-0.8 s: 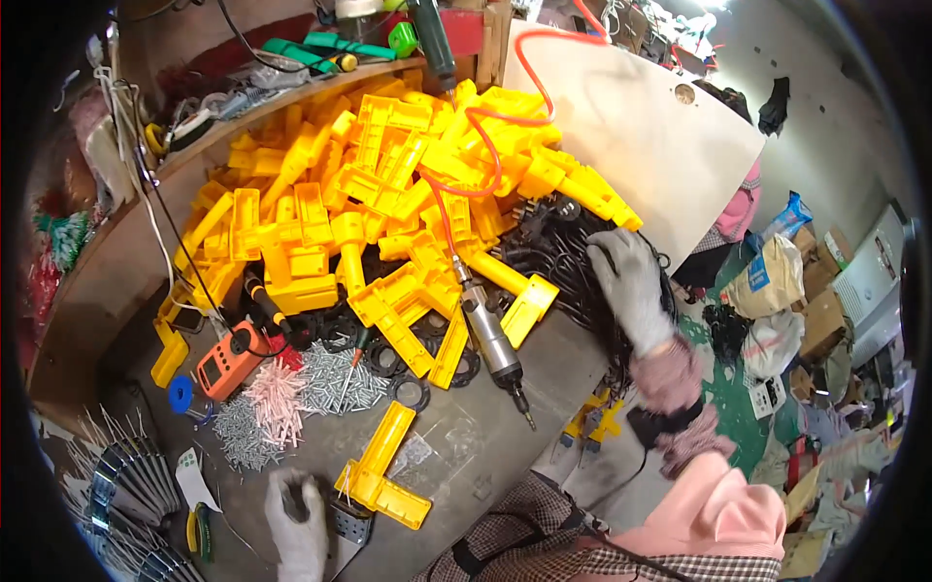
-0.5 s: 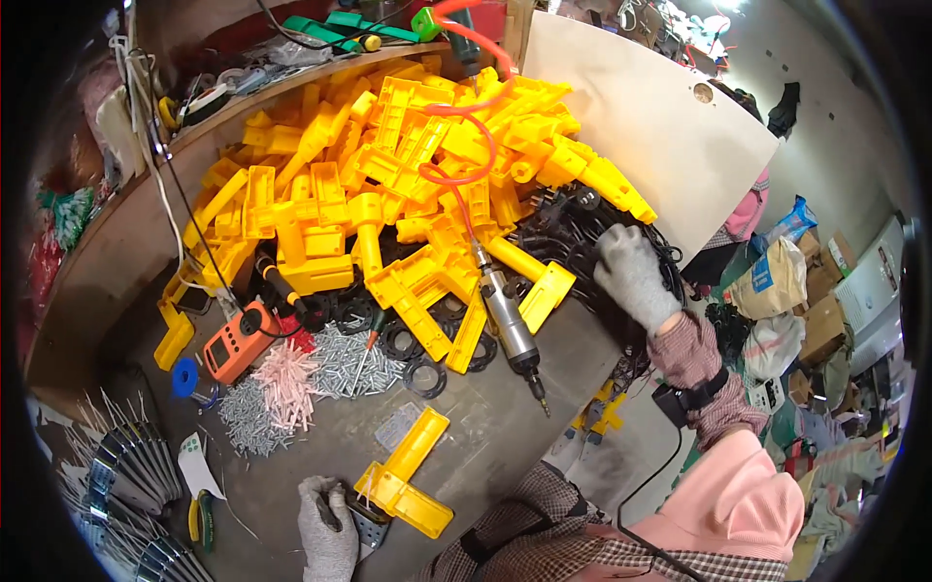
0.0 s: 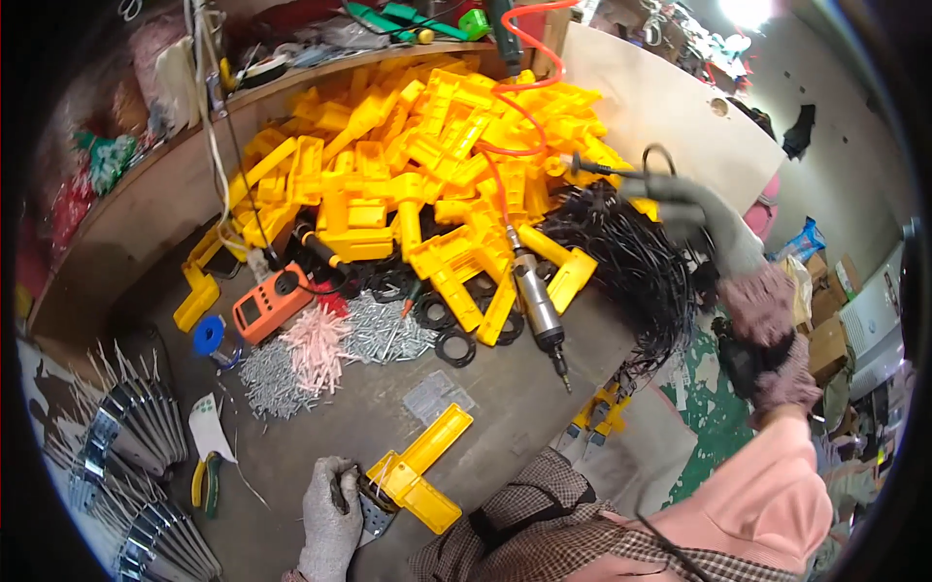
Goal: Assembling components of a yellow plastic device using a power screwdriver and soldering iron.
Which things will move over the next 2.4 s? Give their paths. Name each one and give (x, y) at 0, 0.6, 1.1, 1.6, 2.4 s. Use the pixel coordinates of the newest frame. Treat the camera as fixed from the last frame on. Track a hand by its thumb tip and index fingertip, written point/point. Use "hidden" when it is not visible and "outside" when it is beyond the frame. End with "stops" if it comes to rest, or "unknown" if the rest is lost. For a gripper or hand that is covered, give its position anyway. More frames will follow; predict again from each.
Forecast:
black power cord with plug: (650, 178) (482, 282) (485, 316) stops
left hand: (347, 474)/(344, 469) (344, 490)/(341, 485) (363, 435)/(351, 411) (330, 410)/(329, 392) (348, 406)/(351, 396)
right hand: (655, 187)/(619, 174) (492, 286)/(477, 251) (412, 396)/(411, 376) (388, 384)/(386, 373) (396, 419)/(376, 398)

